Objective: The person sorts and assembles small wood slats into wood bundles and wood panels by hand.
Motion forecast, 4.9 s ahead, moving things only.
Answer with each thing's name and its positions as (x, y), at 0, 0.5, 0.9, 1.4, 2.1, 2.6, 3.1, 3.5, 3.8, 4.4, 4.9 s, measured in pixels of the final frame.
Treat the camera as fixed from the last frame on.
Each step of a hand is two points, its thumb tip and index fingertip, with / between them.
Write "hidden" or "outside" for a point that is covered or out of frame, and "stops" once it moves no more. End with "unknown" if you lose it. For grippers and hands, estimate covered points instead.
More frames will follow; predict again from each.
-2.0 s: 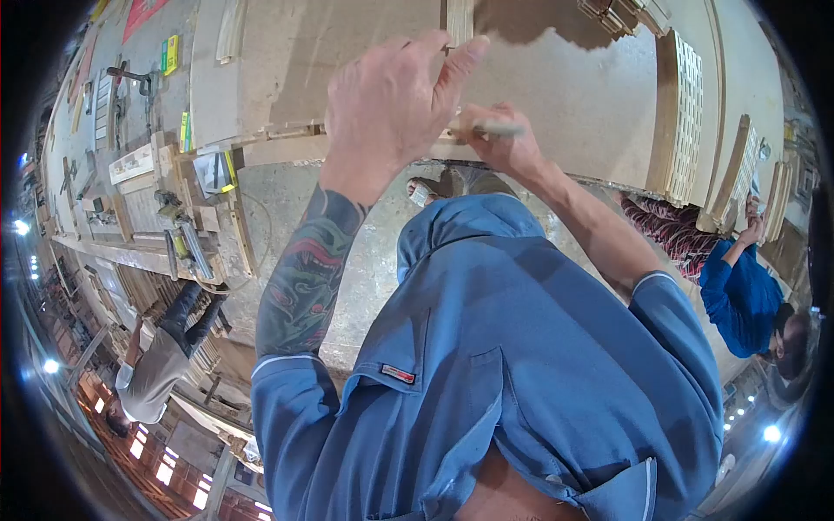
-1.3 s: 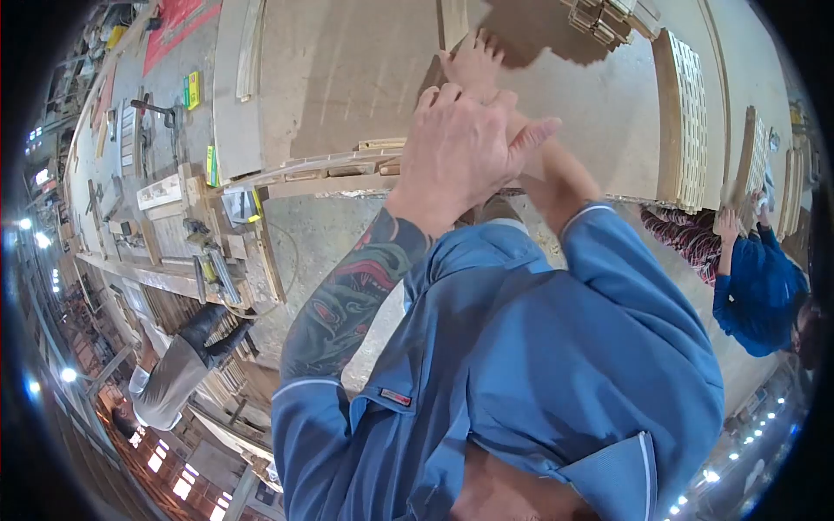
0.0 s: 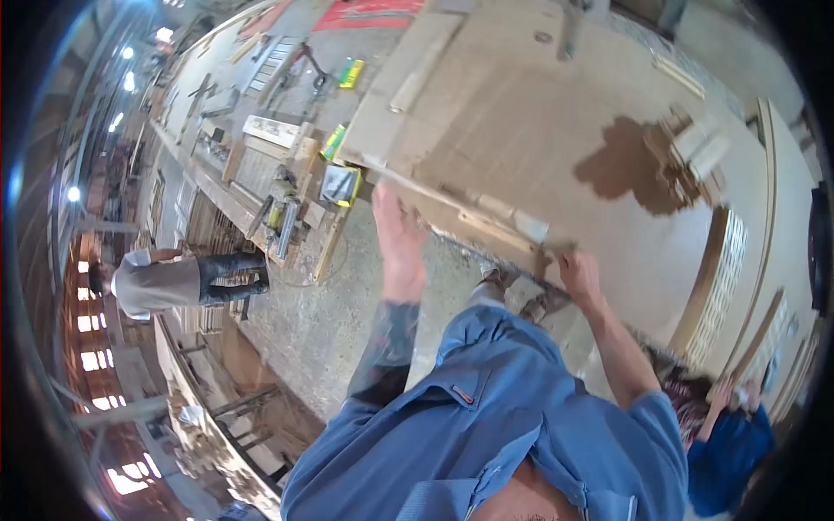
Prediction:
slatted wood panel: (450, 208) (379, 88) (423, 18) (584, 27) (584, 27) hidden hidden hidden hidden hidden hidden
long slotted wood rail: hidden hidden hidden hidden (693, 227) (502, 124) (481, 70) stops
long slotted wood rail: hidden hidden hidden hidden (706, 241) (487, 126) (493, 168) (494, 228) stops
bundle of pale wood slats: hidden (695, 140) (695, 140) (695, 140) (695, 140) (695, 140) (695, 140) (695, 140) (695, 140) (591, 133) (557, 141)
bundle of pale wood slats: hidden (710, 156) (710, 156) (710, 156) (710, 156) (710, 156) (710, 156) (710, 156) (710, 156) (632, 149) (593, 157)
tan wood slat: (560, 249) (507, 112) (493, 22) hidden hidden hidden hidden hidden hidden hidden hidden
left hand: (389, 197)/(391, 186) (445, 178)/(465, 179) (434, 69)/(453, 74) (569, 172)/(566, 176) (682, 281)/(677, 257) (476, 171)/(464, 152) (458, 166)/(460, 153) (475, 223)/(492, 212) (552, 193)/(561, 169) (577, 154)/(572, 146) (560, 167)/(539, 141)
right hand: (562, 259)/(559, 252) (586, 222)/(593, 213) (593, 264)/(597, 262) (697, 335)/(708, 343) (649, 309)/(665, 308) (609, 283)/(614, 280) (560, 210)/(584, 179) (557, 262)/(557, 245) (642, 208)/(660, 207) (624, 187)/(629, 188) (578, 181)/(602, 182)

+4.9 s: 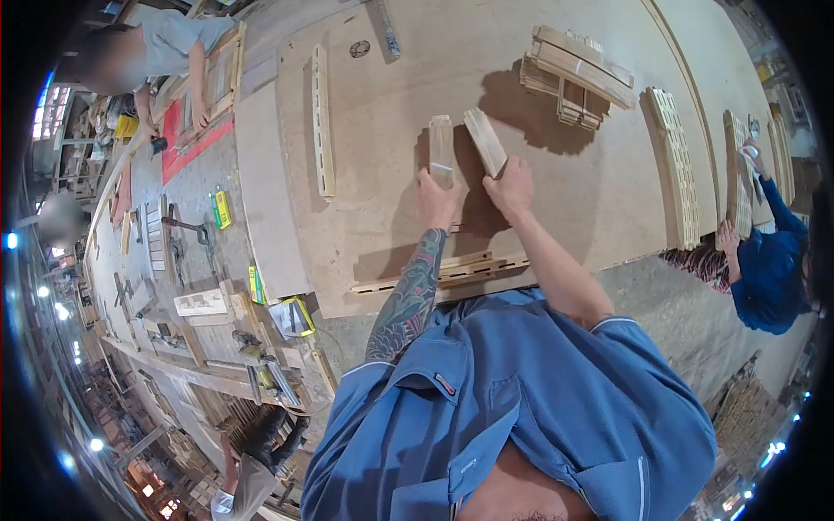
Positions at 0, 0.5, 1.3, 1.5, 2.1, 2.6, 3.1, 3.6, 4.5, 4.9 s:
bundle of pale wood slats: (442, 156) (420, 163) hidden hidden hidden hidden hidden hidden hidden hidden
brown wood slat: hidden (448, 177) (448, 177) (445, 183) (453, 200) (381, 249) (346, 287) hidden hidden hidden
whitish wood slat: hidden hidden (403, 172) (403, 172) (403, 172) (403, 172) (403, 172) (398, 180) (388, 256) (362, 303)
left hand: (461, 181)/(424, 168) (437, 181)/(409, 173) (416, 188)/(394, 172) (465, 228)/(451, 208) (456, 156)/(442, 140) (373, 257)/(377, 241) (318, 314)/(322, 301) (288, 328)/(279, 313) (305, 297)/(317, 268) (321, 306)/(335, 279)
right hand: (486, 180)/(509, 161) (490, 175)/(512, 167) (532, 182)/(547, 170) (537, 207)/(548, 194) (511, 255)/(514, 239) (385, 280)/(386, 264) (360, 301)/(365, 288) (391, 205)/(385, 181) (382, 278)/(377, 266) (375, 306)/(362, 300)

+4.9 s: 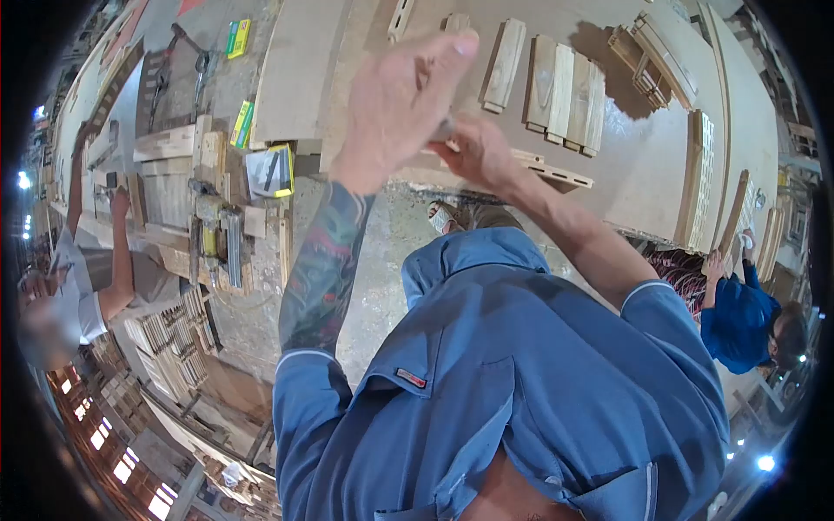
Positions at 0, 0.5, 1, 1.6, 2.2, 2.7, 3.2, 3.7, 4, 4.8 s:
whitish wood slat: (439, 120) hidden hidden hidden hidden hidden hidden hidden hidden (414, 135)
tan wood slat: (456, 26) (452, 42) (510, 103) (472, 151) hidden hidden hidden hidden hidden (363, 129)
tan wood slat: (503, 65) (503, 65) (503, 65) (503, 65) (491, 62) (531, 122) (532, 131) (482, 164) hidden hidden
tan wood slat: (541, 83) (541, 83) (541, 83) (541, 83) (541, 83) (541, 83) (541, 83) (541, 83) (515, 61) (525, 144)
left hand: (468, 44)/(460, 51) (502, 91)/(466, 82) (475, 65)/(459, 53) (518, 80)/(480, 56) (523, 96)/(471, 73) (518, 92)/(468, 68) (512, 84)/(470, 63) (506, 87)/(471, 59) (481, 84)/(447, 58) (575, 100)/(553, 72)
right hand: (432, 145)/(423, 129) (431, 76)/(453, 58) (475, 123)/(473, 113) (469, 161)/(464, 144) (490, 110)/(494, 101) (505, 143)/(497, 131) (510, 147)/(502, 136) (512, 169)/(501, 146) (505, 110)/(508, 83) (507, 164)/(506, 147)

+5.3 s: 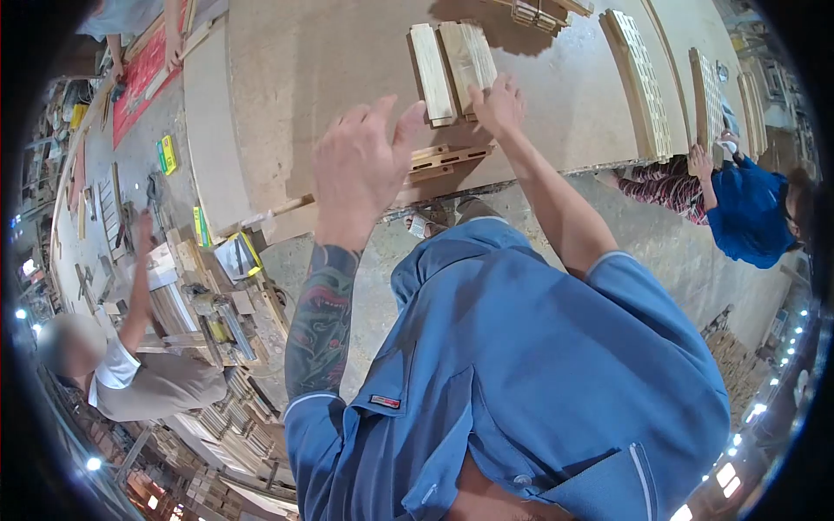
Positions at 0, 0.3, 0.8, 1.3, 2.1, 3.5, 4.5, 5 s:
cream wood slat: (431, 73) (431, 73) (431, 73) (431, 73) (483, 94) hidden (476, 155) (476, 155)
tan wood slat: (482, 63) (487, 58) (444, 138) (427, 160) (427, 160) (413, 168) (437, 127) (439, 126)
left hand: (420, 111)/(389, 102) (416, 106)/(384, 101) (409, 106)/(383, 108) (418, 107)/(386, 112) (422, 113)/(388, 111) (376, 126)/(370, 139) (384, 125)/(363, 112) (385, 120)/(358, 109)
right hand: (458, 102)/(478, 84) (481, 82)/(492, 84) (430, 167)/(425, 151) (446, 131)/(430, 113) (468, 125)/(464, 117) (429, 166)/(429, 149) (459, 113)/(461, 95) (452, 105)/(463, 81)

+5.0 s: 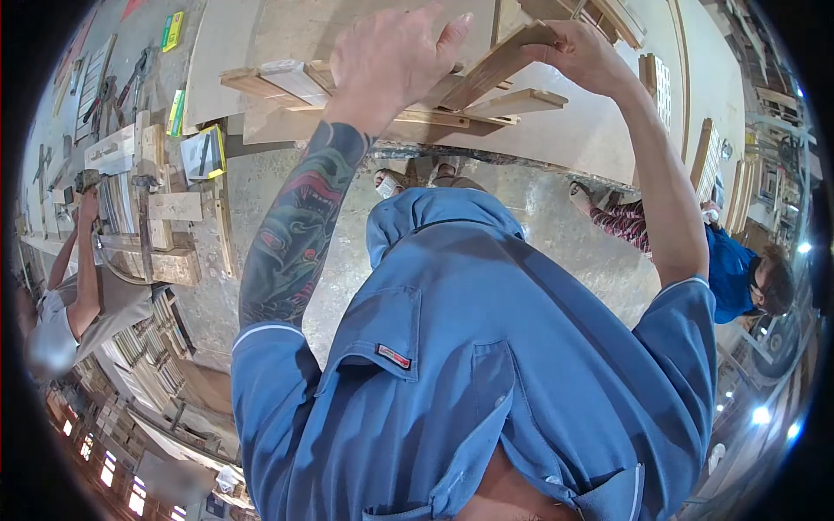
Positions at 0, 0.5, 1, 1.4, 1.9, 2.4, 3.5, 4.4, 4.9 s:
long slotted wood rail: (410, 116) (410, 116) (410, 116) (410, 116) (410, 116) (407, 86) outside hidden hidden
cream wood slat: (517, 103) (517, 103) (517, 103) (517, 103) (517, 103) (483, 127) outside hidden hidden
brown wood slat: (508, 32) (508, 32) (508, 32) (539, 53) (544, 124) (517, 141) hidden hidden hidden
tan wood slat: (498, 65) (469, 89) (493, 87) (493, 87) (493, 87) (464, 94) hidden hidden hidden
long slotted wood rail: hidden hidden hidden hidden hidden hidden hidden (616, 79) outside
long slotted wood rail: hidden hidden hidden hidden hidden hidden hidden (627, 88) (335, 7)
left hand: (472, 25)/(433, 13) (462, 17)/(436, 11) (465, 31)/(437, 20) (463, 29)/(429, 21) (463, 25)/(429, 18) (232, 166)/(252, 154) (461, 75)/(439, 42) (614, 119)/(605, 97) (352, 48)/(326, 42)
right hand: (522, 51)/(531, 40) (495, 90)/(504, 84) (509, 44)/(532, 47) (534, 76)/(530, 73) (521, 129)/(515, 118) (516, 117)/(507, 102) (581, 147)/(593, 136) (583, 170)/(591, 159) (509, 116)/(511, 111)

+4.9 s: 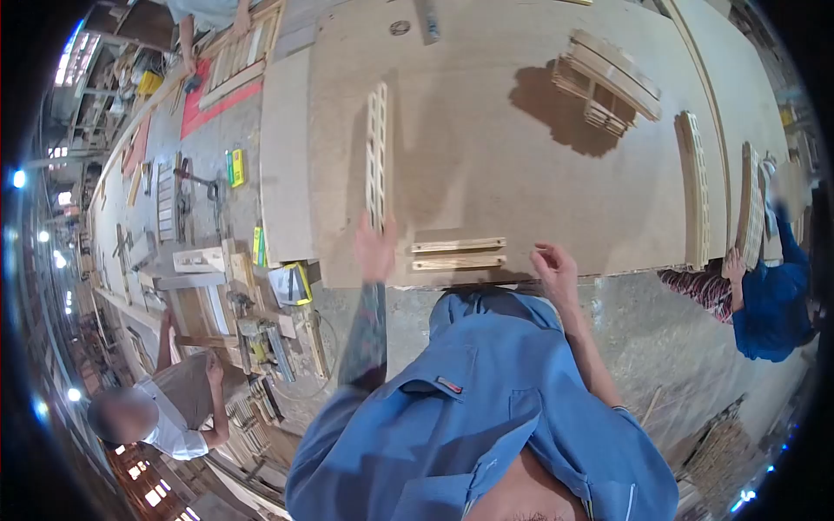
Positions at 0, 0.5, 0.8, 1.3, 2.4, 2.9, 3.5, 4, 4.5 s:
long slotted wood rail: (382, 146) (337, 112) stops
long slotted wood rail: (371, 163) (434, 225) (456, 254) stops
bundle of brown wood slats: (610, 81) (610, 81) (610, 81) (610, 81) (446, 160) (448, 150) (389, 148) (381, 158) hidden
bundle of brown wood slats: (618, 65) (618, 65) (618, 65) (618, 65) (504, 148) (470, 145) (515, 142) (521, 134) (495, 152)
reddish wood slat: hidden hidden hidden hidden hidden hidden (445, 166) (445, 166) (403, 179)
left hand: (392, 217)/(371, 209) (388, 255)/(385, 240) (422, 267)/(428, 251) (503, 187)/(498, 162) (456, 183)/(451, 182) (453, 167)/(426, 156) (402, 161)/(380, 156) (383, 159)/(366, 151) (369, 196)/(376, 185)
right hand: (535, 254)/(538, 245) (496, 239)/(508, 195) (500, 263)/(506, 248) (642, 95)/(653, 89) (522, 175)/(521, 182) (463, 168)/(487, 160) (507, 164)/(530, 159) (519, 153)/(537, 150) (382, 225)/(383, 211)

